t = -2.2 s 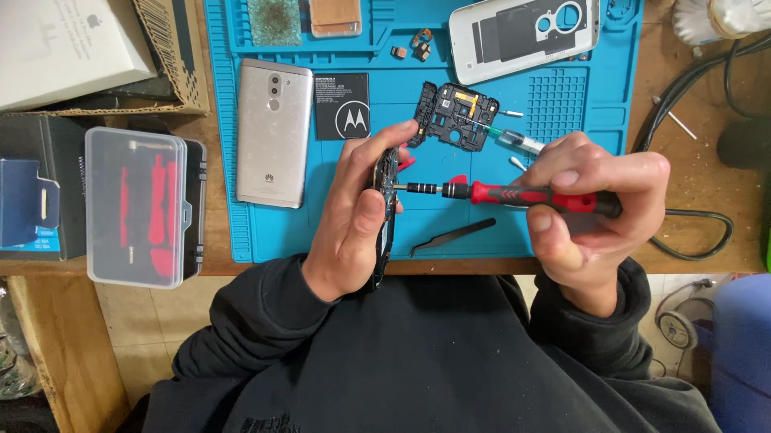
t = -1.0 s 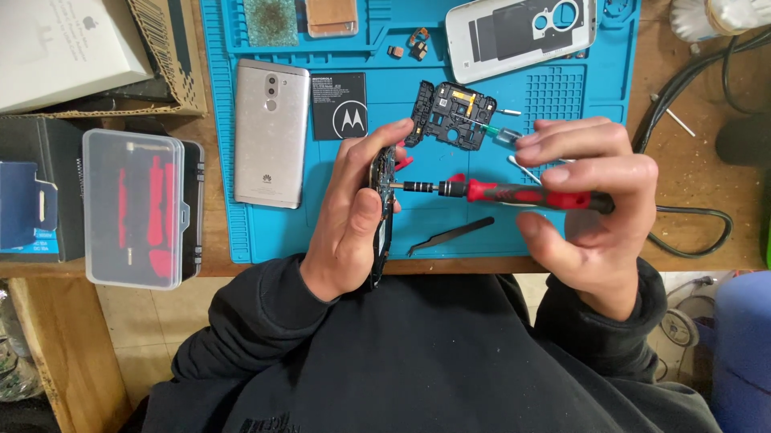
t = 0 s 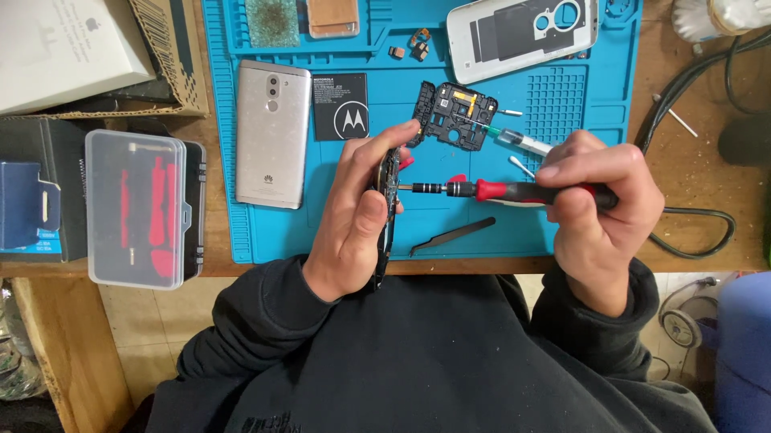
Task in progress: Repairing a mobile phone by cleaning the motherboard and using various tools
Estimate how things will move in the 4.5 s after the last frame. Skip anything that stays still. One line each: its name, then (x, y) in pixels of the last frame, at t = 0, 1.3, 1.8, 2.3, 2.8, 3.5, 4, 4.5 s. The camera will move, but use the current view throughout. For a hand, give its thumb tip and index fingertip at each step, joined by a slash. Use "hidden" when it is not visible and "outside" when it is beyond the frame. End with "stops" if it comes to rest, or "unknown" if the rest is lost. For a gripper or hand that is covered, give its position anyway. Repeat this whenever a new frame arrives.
right hand: (572, 199)/(554, 179) (539, 210)/(576, 158) (573, 199)/(553, 171) (540, 201)/(578, 155) (545, 198)/(569, 161) (531, 199)/(569, 161) (559, 191)/(576, 165) (549, 193)/(568, 167)

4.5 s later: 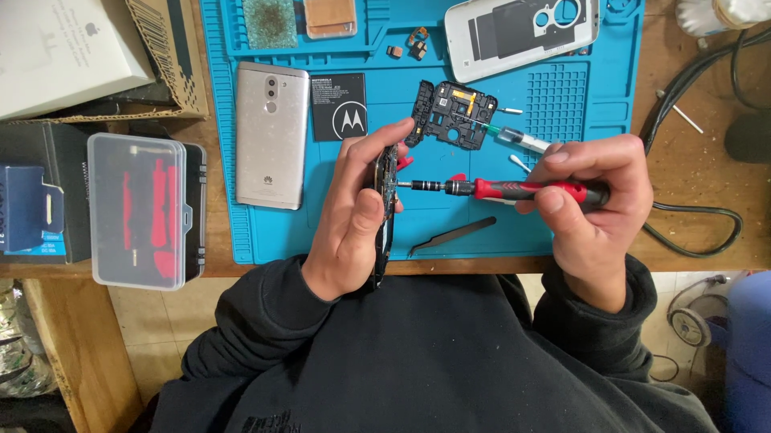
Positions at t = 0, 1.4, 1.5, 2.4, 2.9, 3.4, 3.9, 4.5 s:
opened black phone with exposed motherboard: (385, 216) (310, 193) (308, 192) (301, 177) stops
red and black precision screwdriver: (505, 190) (521, 190) (521, 189) (517, 179) (520, 178) (521, 174) (531, 173) (525, 163)
left hand: (367, 198)/(404, 129) (268, 172)/(308, 100) (268, 171)/(307, 103) (279, 156)/(273, 109) (292, 139)/(268, 112) (301, 136)/(266, 117) (457, 242)/(445, 213) (459, 227)/(451, 223)
right hand: (548, 192)/(567, 166) (573, 191)/(586, 167) (573, 191)/(585, 166) (567, 178)/(576, 157) (568, 176)/(577, 155) (571, 172)/(576, 151) (589, 177)/(589, 153) (579, 165)/(583, 144)

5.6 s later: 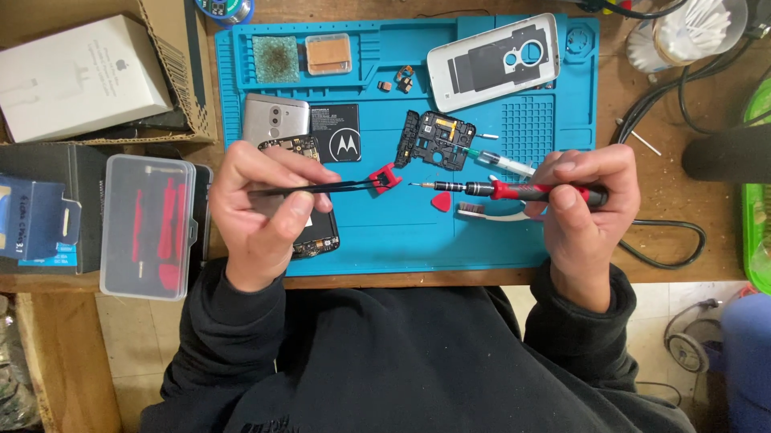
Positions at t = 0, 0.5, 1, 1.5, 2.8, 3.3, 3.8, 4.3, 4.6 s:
red and black precision screwdriver: (512, 191) (514, 193) (510, 193) (507, 195) (516, 185) (513, 183) (513, 182) (511, 178) (507, 174)
black curved tweezers: (316, 188) (338, 190) (343, 189) (345, 188) (344, 174) (345, 174) (338, 159) (349, 175) (344, 175)
left hand: (309, 191)/(289, 187) (320, 197)/(297, 191) (324, 197)/(299, 190) (321, 197)/(299, 189) (318, 185)/(294, 182) (328, 183)/(315, 185) (338, 160)/(325, 166) (337, 185)/(318, 187) (316, 216)/(286, 191)
right hand: (561, 187)/(567, 175) (562, 191)/(570, 177) (558, 190)/(565, 178) (555, 193)/(562, 179) (564, 182)/(571, 171) (559, 180)/(567, 169) (559, 179)/(566, 168) (557, 176)/(564, 165) (552, 173)/(557, 163)

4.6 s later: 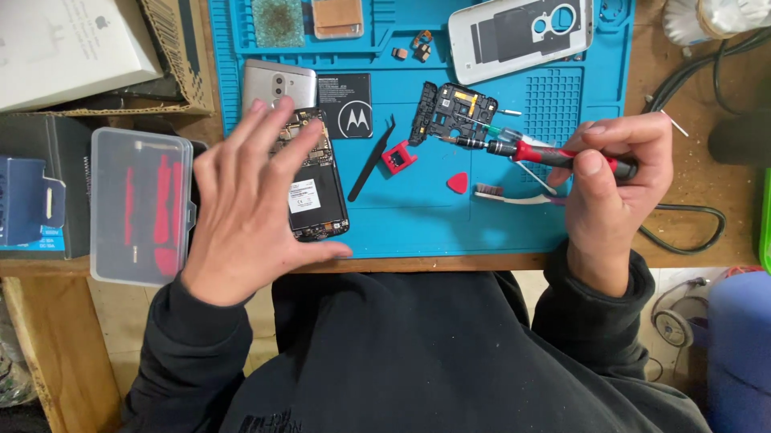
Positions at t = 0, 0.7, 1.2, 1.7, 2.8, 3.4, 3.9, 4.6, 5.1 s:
opened black phone with exposed motherboard: (307, 176) (308, 176) (413, 203) (425, 210) (396, 234) (393, 240) (389, 255) (389, 261) (395, 260)
red and black precision screwdriver: (536, 154) (545, 137) (496, 134) (462, 147) (436, 143) (428, 150) (462, 151) (461, 158) (453, 152)
left hand: (323, 197)/(293, 170) (345, 241)/(321, 130) (446, 292)/(413, 227) (431, 342)/(384, 188) (353, 199)/(336, 230) (349, 201)/(399, 154) (350, 214)/(398, 203) (345, 226)/(404, 213) (358, 243)/(404, 212)
right hand: (589, 154)/(591, 142) (606, 151)/(592, 144) (469, 218)/(459, 187) (461, 212)/(470, 217) (437, 244)/(443, 242) (430, 247)/(440, 247) (448, 228)/(445, 227) (448, 244)/(453, 244) (443, 233)/(447, 233)

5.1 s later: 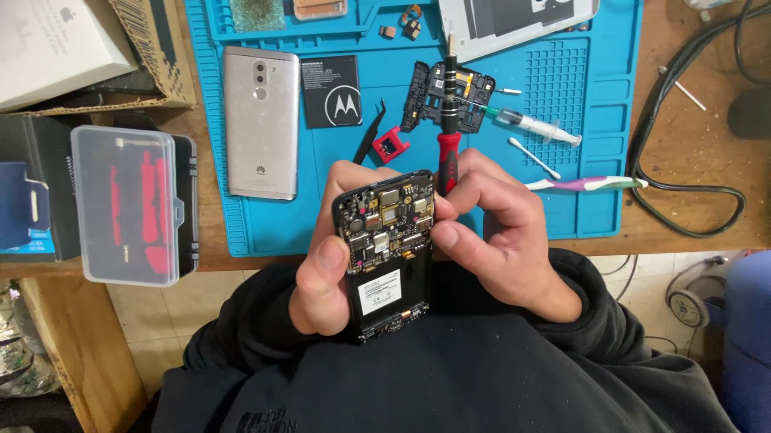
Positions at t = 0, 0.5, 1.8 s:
opened black phone with exposed motherboard: (387, 256) (382, 238) (354, 220)
red and black precision screwdriver: (448, 138) (479, 120) (552, 136)
left hand: (341, 243)/(393, 205) (340, 232)/(390, 187) (299, 181)/(385, 139)
right hand: (438, 225)/(444, 224) (433, 209)/(442, 205) (557, 218)/(540, 173)

